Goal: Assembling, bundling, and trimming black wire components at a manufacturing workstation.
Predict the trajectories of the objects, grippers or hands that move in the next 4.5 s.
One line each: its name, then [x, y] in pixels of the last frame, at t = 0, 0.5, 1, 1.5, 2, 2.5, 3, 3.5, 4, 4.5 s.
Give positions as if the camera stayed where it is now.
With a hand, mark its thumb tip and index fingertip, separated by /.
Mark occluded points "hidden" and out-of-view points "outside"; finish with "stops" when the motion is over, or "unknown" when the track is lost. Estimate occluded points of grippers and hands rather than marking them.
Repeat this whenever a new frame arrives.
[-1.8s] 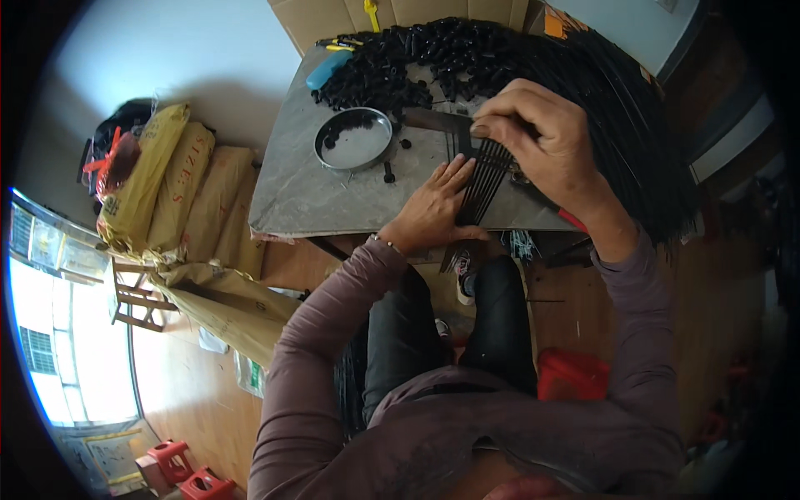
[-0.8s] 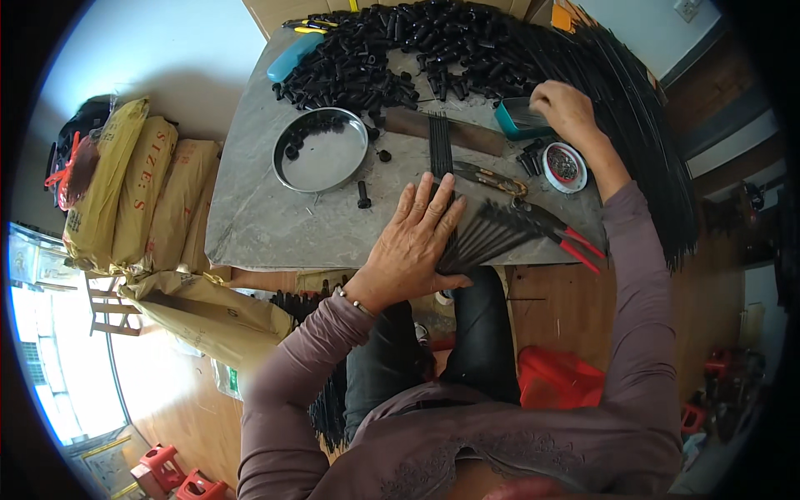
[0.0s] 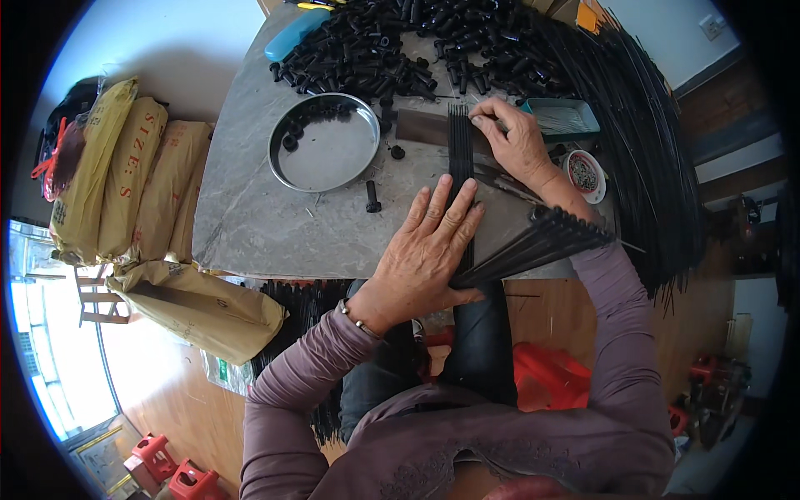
bundle of black ribs: [482, 240] [478, 253] hidden hidden hidden hidden [476, 257] [477, 256] [478, 255] [481, 251]
thin metal pin: [468, 116] [474, 122] [474, 120] [474, 120] [477, 122] [475, 120] [478, 121] [480, 118] [473, 113] [486, 126]
right hand: [480, 118]/[479, 113] [486, 123]/[486, 116] [488, 123]/[486, 116] [490, 117]/[487, 110] [490, 124]/[488, 117] [487, 125]/[486, 117] [495, 124]/[491, 117] [496, 115]/[489, 110] [485, 114]/[481, 108] [499, 125]/[499, 124]

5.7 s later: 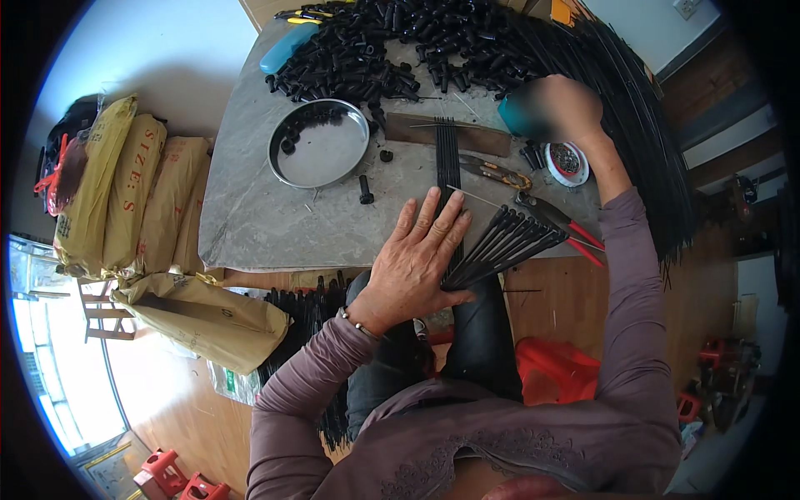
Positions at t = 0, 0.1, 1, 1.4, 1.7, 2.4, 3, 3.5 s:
bundle of black ribs: hidden hidden hidden hidden hidden hidden [219, 191] [397, 352]

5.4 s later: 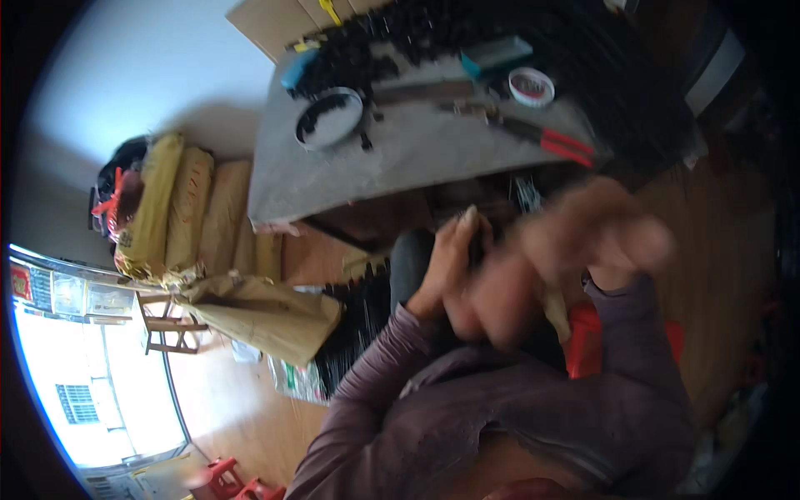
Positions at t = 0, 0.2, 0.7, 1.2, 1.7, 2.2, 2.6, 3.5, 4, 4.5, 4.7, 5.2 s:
bundle of black ribs: [478, 256] [473, 285] [479, 290] [481, 263] [475, 257] [476, 261] [479, 264] [464, 296] [457, 296] [445, 297] stops
thin metal pin: hidden [463, 215] [470, 219] [476, 223] [473, 215] hidden hidden [460, 226] [453, 223] stops
thin metal pin: hidden [464, 208] [472, 208] [479, 209] [472, 207] hidden hidden [451, 221] [441, 217] stops
black plastic connector: hidden hidden hidden hidden hidden [430, 53] [419, 43] [395, 207] stops
left hand: [465, 214]/[487, 225] [467, 223]/[478, 216] [477, 253]/[489, 231] [427, 41]/[423, 45] [431, 48]/[428, 42] [423, 58]/[427, 51] [429, 52]/[429, 50] [421, 206]/[425, 196] [418, 202]/[422, 196] [410, 203]/[414, 195] [411, 203]/[415, 196] [417, 203]/[419, 195]
right hand: [624, 199]/[525, 164] [576, 134]/[554, 136] [464, 265]/[450, 261] [469, 238]/[452, 236] [465, 230]/[450, 233] [467, 227]/[449, 232] [467, 231]/[452, 234] [450, 252]/[442, 259] [445, 247]/[439, 251] stops

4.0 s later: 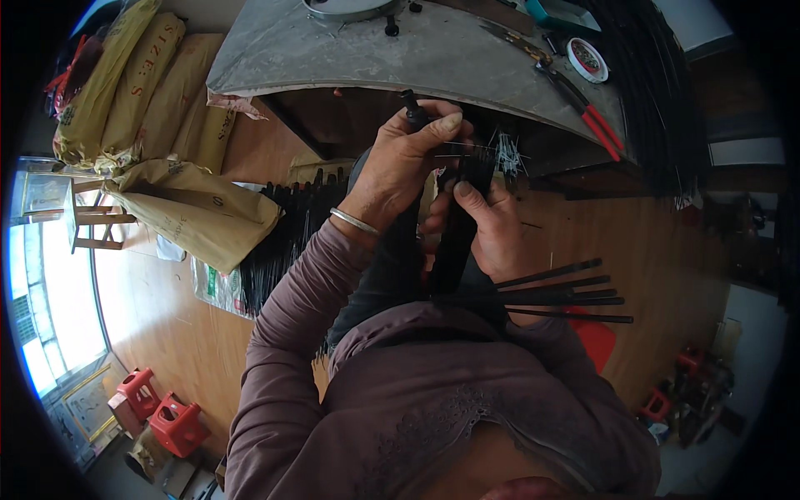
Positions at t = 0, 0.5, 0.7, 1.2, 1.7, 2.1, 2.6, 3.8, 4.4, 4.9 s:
bundle of black ribs: [455, 244] [441, 241] [441, 240] [443, 241] [447, 241] [465, 214] [456, 232] [453, 248] [455, 255] [461, 261]
thin metal pin: [462, 156] [451, 152] [451, 152] [453, 152] [460, 158] [490, 161] [469, 152] [479, 158] stops
thin metal pin: [468, 145] [455, 141] [455, 140] [460, 141] [463, 147] [489, 151] [470, 147] [479, 150] stops
black plastic connector: [414, 110] [404, 107] [403, 107] [409, 108] [411, 106] [416, 145] [412, 143] [422, 155] [421, 161] [431, 166]
left hand: [449, 117]/[453, 112] [439, 114]/[444, 107] [440, 114]/[444, 108] [448, 117]/[450, 109] [450, 122]/[455, 115] [452, 160]/[450, 144] [457, 163]/[452, 146] [460, 163]/[462, 148] [450, 169]/[454, 151] [465, 183]/[465, 164]
right hand: [462, 182]/[448, 182] [452, 179]/[438, 183] [451, 179]/[438, 181] [456, 178]/[443, 179] [451, 182]/[443, 182] [460, 184]/[450, 182] [445, 201]/[438, 192] [446, 202]/[436, 206] [450, 208]/[434, 214] [449, 213]/[432, 218]

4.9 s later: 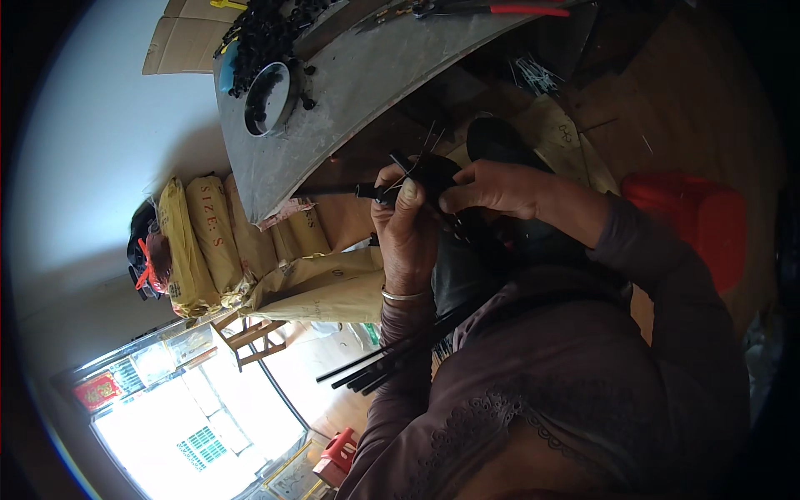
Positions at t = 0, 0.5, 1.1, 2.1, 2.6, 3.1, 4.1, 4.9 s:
bundle of black ribs: [472, 237] [458, 233] [470, 225] [455, 238] [458, 238] [455, 238] [459, 231] [458, 210]
thin metal pin: [430, 147] hidden hidden [412, 165] [417, 159] [414, 161] hidden [436, 152]
thin metal pin: [425, 141] [421, 148] hidden [408, 158] [412, 152] [410, 154] hidden [430, 145]
black plastic connector: [378, 192] [372, 198] [386, 114] [377, 122] [380, 115] [379, 115] [381, 124] [383, 134]
left hand: [411, 183]/[410, 164] [411, 177]/[403, 170] [367, 105]/[425, 121] [373, 127]/[391, 97] [380, 122]/[394, 96] [387, 124]/[394, 101] [377, 130]/[390, 112] [417, 172]/[402, 149]
right hand: [437, 205]/[442, 210] [424, 194]/[417, 163] [427, 183]/[417, 160] [424, 175]/[422, 171] [426, 171]/[427, 168] [426, 172]/[425, 168] [424, 176]/[419, 169] [429, 190]/[433, 176]

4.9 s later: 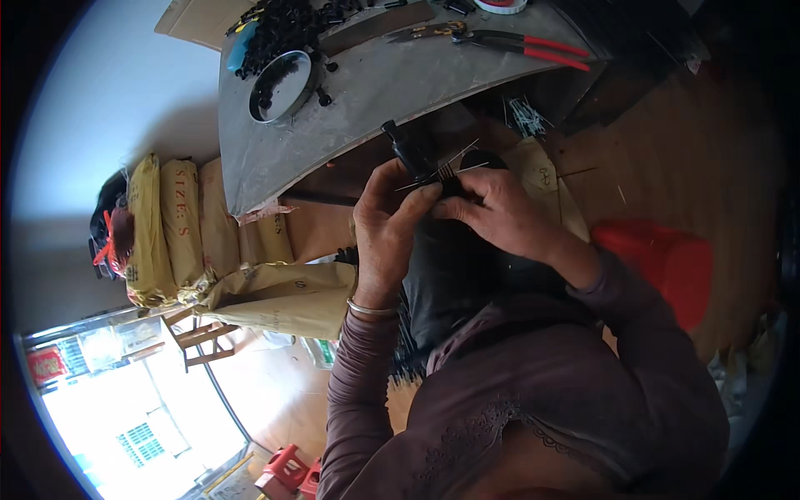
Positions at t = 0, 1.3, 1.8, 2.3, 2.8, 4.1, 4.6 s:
bundle of black ribs: [465, 231] [455, 239] [419, 220] [446, 224] [445, 221] [459, 230] [452, 215]
black plastic connector: [404, 145] [428, 123] [398, 135] [413, 137] [407, 138] [419, 134] [399, 125]
left hand: [433, 188]/[420, 163] [481, 239]/[443, 171] [424, 177]/[406, 154] [434, 184]/[418, 156] [444, 180]/[432, 152] [430, 161]/[461, 151] [401, 149]/[430, 146]
right hand: [439, 208]/[442, 195] [450, 180]/[439, 161] [433, 190]/[435, 161] [444, 199]/[443, 197] [444, 208]/[440, 191] [451, 206]/[440, 166] [443, 165]/[444, 137]

